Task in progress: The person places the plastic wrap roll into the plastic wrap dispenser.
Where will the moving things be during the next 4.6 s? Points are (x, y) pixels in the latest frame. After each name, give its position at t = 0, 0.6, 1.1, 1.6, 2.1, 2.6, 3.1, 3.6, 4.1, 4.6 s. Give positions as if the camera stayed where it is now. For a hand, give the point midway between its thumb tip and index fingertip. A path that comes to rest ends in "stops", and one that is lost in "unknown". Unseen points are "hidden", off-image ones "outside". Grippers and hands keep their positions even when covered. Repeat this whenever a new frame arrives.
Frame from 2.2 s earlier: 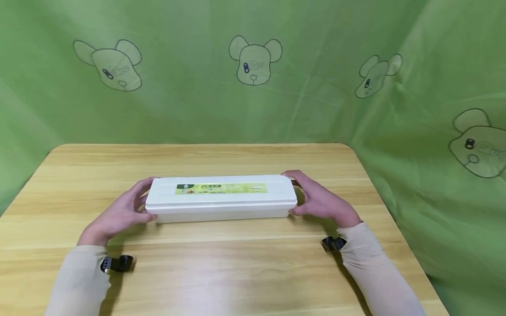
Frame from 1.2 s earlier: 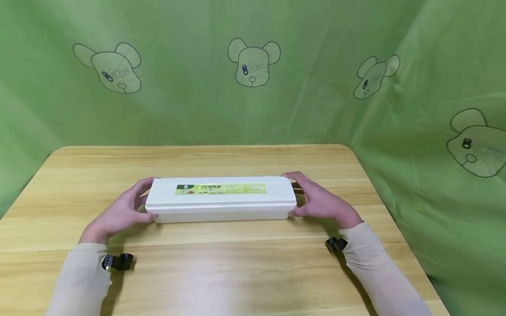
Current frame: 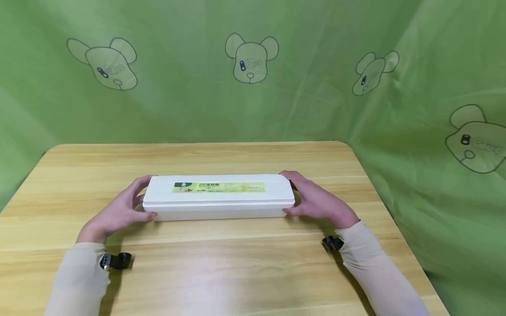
right hand: (293, 193) (292, 192) (296, 186) (297, 183) (296, 186) stops

